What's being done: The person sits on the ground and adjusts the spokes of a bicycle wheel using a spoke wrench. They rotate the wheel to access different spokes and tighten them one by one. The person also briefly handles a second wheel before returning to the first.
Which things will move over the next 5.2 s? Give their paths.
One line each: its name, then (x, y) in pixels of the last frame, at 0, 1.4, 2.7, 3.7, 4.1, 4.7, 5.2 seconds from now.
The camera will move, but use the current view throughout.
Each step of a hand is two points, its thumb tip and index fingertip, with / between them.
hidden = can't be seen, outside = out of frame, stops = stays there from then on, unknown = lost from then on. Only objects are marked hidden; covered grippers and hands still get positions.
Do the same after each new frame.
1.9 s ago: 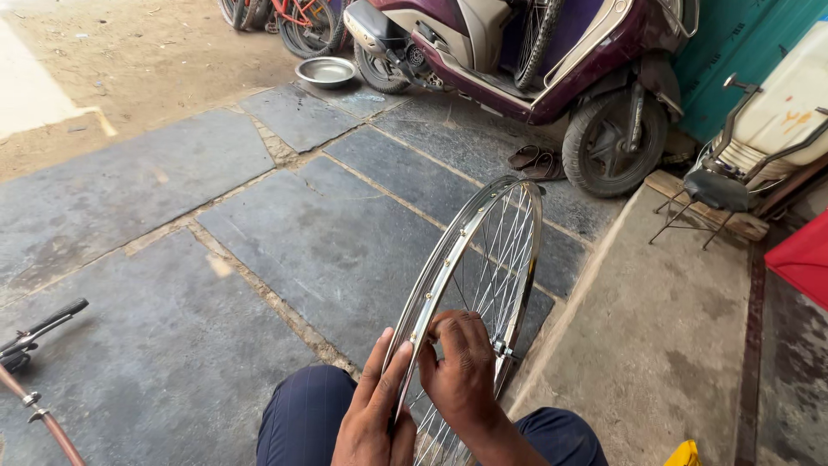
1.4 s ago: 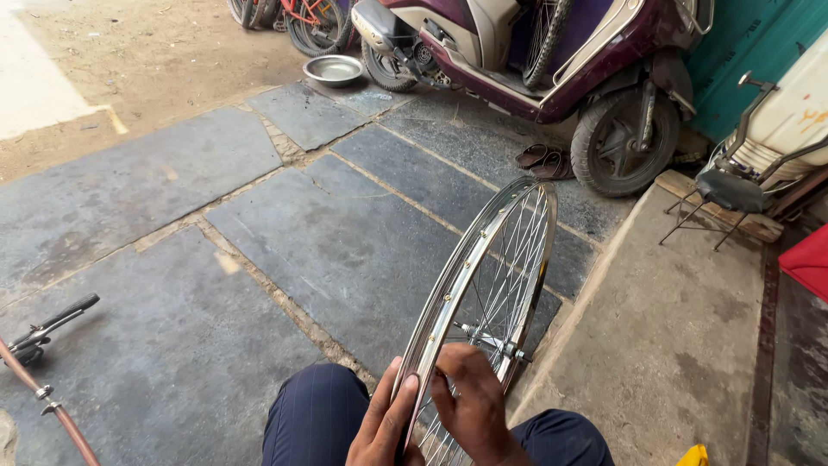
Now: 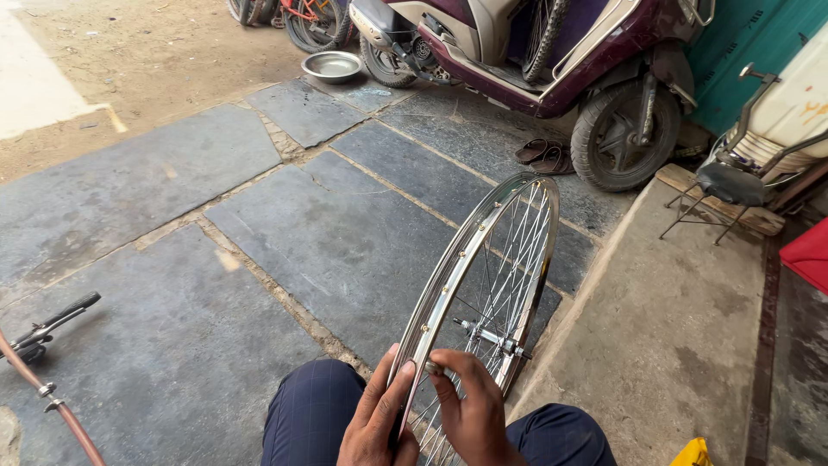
small round metal spoke wrench: (435, 368) hidden hidden hidden (450, 335) (440, 333) (440, 335)
left hand: (398, 426)/(412, 366) (405, 399)/(420, 322) (401, 402)/(416, 330) (411, 400)/(428, 325) (398, 426)/(407, 367) (406, 410)/(424, 330) (403, 412)/(419, 342)
right hand: (434, 365)/(437, 351) (427, 335)/(428, 310) (425, 331)/(440, 331) (428, 325)/(443, 318) (444, 336)/(452, 329) (439, 349)/(426, 324) (428, 336)/(442, 331)

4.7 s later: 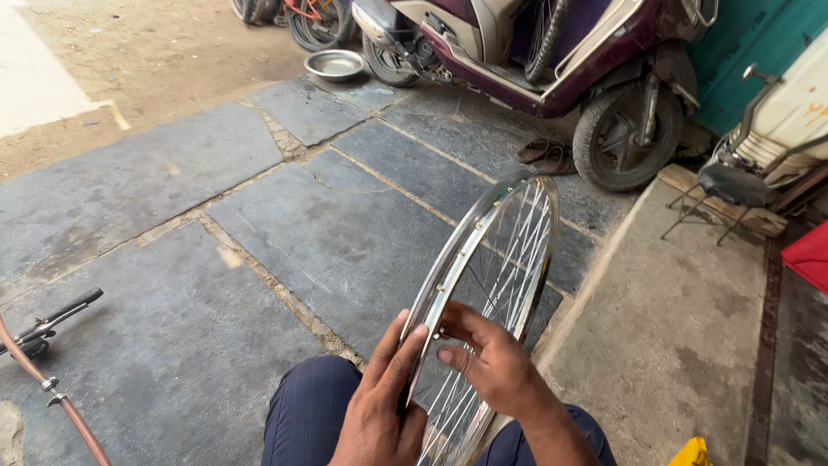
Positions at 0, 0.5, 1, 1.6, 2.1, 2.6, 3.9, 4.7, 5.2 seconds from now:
chrome spoked bicycle wheel: (484, 326) (485, 316) (488, 318) (497, 320) (508, 303) (636, 290) (721, 310) stops
small round metal spoke wrench: (440, 331) (440, 333) hidden hidden (594, 391) outside (561, 368) (407, 446) (419, 451)
left hand: (405, 407)/(425, 328) (402, 410)/(419, 340) (404, 423)/(419, 358) (433, 407)/(418, 335) (460, 391)/(455, 378) (607, 385)/(618, 375) outside outside outside
right hand: (439, 347)/(427, 322) (428, 334)/(442, 329) (434, 350)/(432, 334) (440, 324)/(454, 320) (597, 398)/(601, 390) outside (556, 353)/(556, 348) (397, 449)/(398, 436) (406, 455)/(412, 440)

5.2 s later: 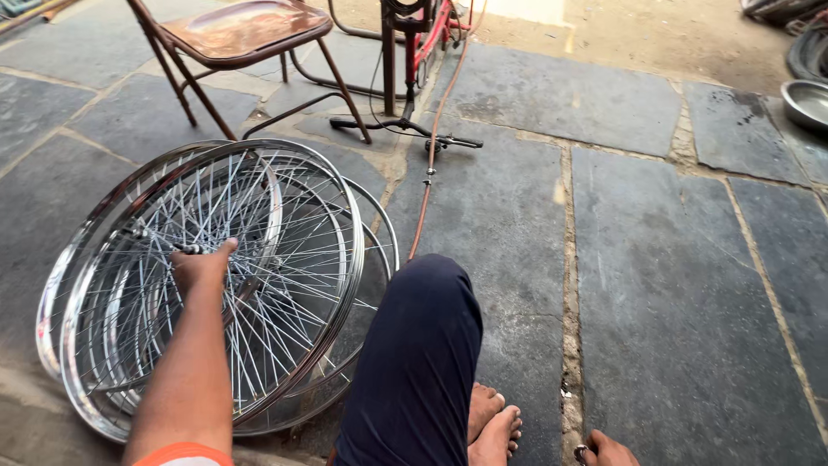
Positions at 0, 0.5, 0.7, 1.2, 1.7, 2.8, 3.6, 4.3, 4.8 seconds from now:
chrome spoked bicycle wheel: (210, 282) (195, 253) (224, 194) (538, 174) outside (782, 386) (781, 433) (777, 430) (776, 428)
small round metal spoke wrench: (583, 453) (597, 439) (599, 439) (741, 460) hidden hidden hidden hidden hidden
left hand: (531, 400)/(532, 418) (516, 411)/(512, 421) (513, 420)/(502, 406) (536, 139)/(514, 112) (779, 335)/(759, 326) (747, 371)/(743, 392) (740, 398)/(747, 418) (722, 398)/(733, 407) (727, 379)/(716, 387)
right hand: (572, 442)/(584, 441) (597, 435)/(605, 437) (601, 436)/(610, 436) (799, 443)/(748, 431) outside outside outside outside outside

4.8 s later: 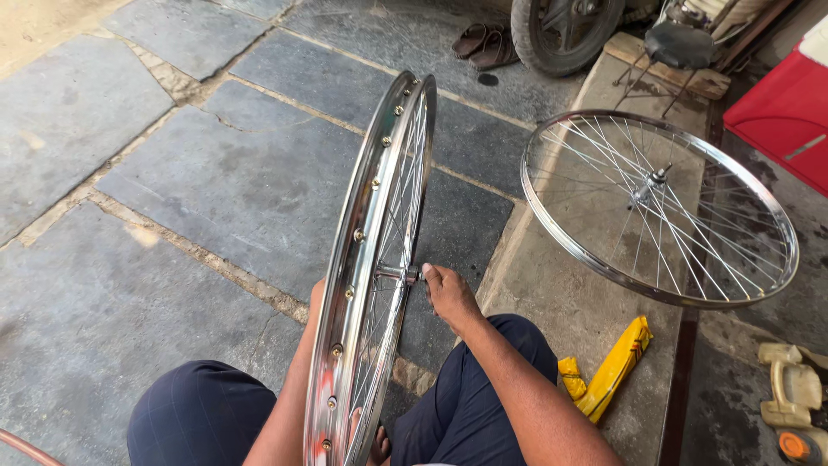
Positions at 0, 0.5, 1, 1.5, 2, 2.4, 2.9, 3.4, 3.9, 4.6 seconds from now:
chrome spoked bicycle wheel: (378, 272) (381, 281) (409, 191) (426, 194) (414, 206) (417, 205) (399, 291) (365, 306) (341, 310) (343, 308)
small round metal spoke wrench: hidden hidden hidden hidden hidden hidden hidden (457, 283) (365, 294) (334, 306)
left hand: (343, 265)/(351, 270) (378, 339)/(337, 250) (343, 301)/(314, 276) (379, 339)/(349, 313) (364, 388)/(336, 329) (362, 370)/(341, 356) (376, 335)/(320, 231) (324, 357)/(333, 261) (290, 376)/(277, 288) (290, 403)/(283, 298)
right hand: (426, 266)/(428, 293) (431, 273)/(427, 296) (448, 206)/(448, 227) (464, 213)/(461, 235) (458, 213)/(455, 235) (459, 221)/(457, 246) (462, 279)/(470, 304) (461, 280)/(455, 271) (357, 312)/(361, 296) (332, 330)/(337, 311)

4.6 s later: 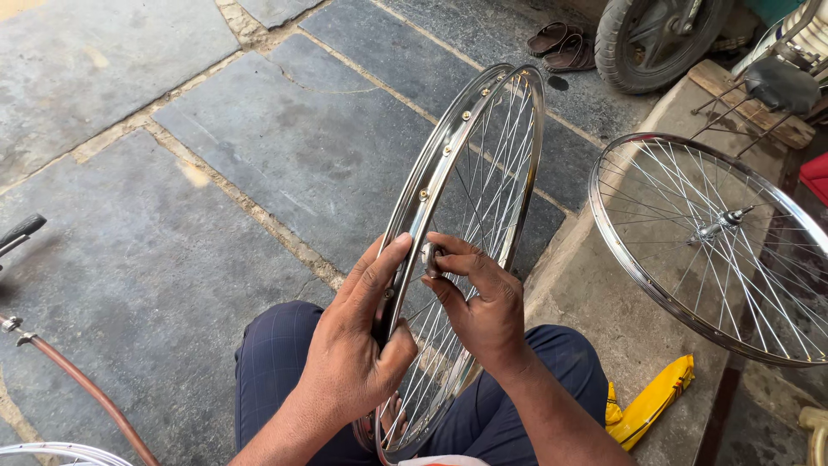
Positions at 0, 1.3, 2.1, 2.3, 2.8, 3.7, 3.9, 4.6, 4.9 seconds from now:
chrome spoked bicycle wheel: (455, 259) (466, 262) (469, 235) (473, 238) (479, 242) (476, 243) (465, 248) (458, 249) (455, 247)
left hand: (389, 338)/(399, 238) (401, 361)/(414, 270) (415, 370)/(427, 294) (414, 377)/(430, 297) (420, 381)/(436, 302) (411, 363)/(423, 278) (410, 350)/(416, 266) (400, 358)/(410, 286) (401, 355)/(409, 286)
right hand: (424, 281)/(434, 264) (442, 270)/(427, 262) (440, 290)/(463, 257) (439, 321)/(449, 279) (457, 306)/(453, 283) (458, 275)/(460, 259) (449, 267)/(436, 258) (422, 299)/(428, 266) (425, 281)/(414, 258)

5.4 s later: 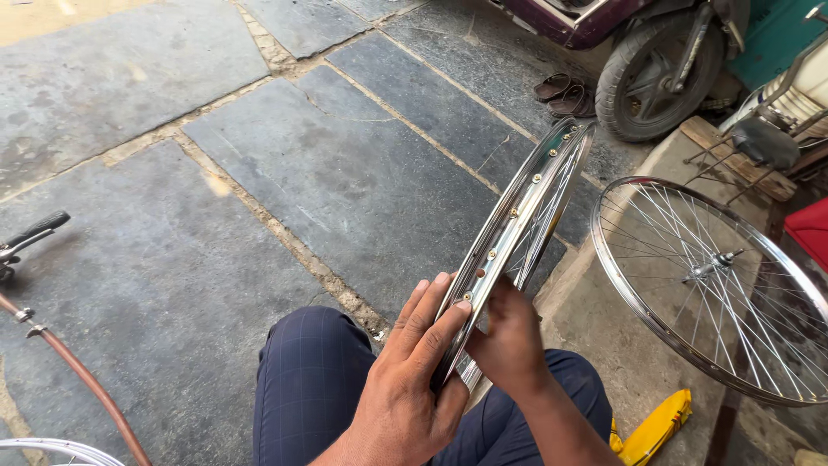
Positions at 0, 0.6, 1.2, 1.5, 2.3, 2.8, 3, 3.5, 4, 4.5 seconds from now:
left hand: (446, 378)/(461, 306) (446, 384)/(465, 311) (452, 385)/(469, 315) (445, 383)/(464, 312) (440, 384)/(460, 309) (444, 373)/(444, 299) (440, 374)/(428, 290) (438, 378)/(429, 291) (434, 399)/(449, 332) (451, 370)/(461, 302)
right hand: (455, 320)/(464, 278) (469, 320)/(476, 301) (465, 311)/(461, 288) (470, 328)/(475, 299) (458, 333)/(471, 281) (466, 327)/(477, 282) (468, 316)/(498, 283) (477, 300)/(475, 283) (466, 320)/(468, 302) (457, 293)/(460, 275)

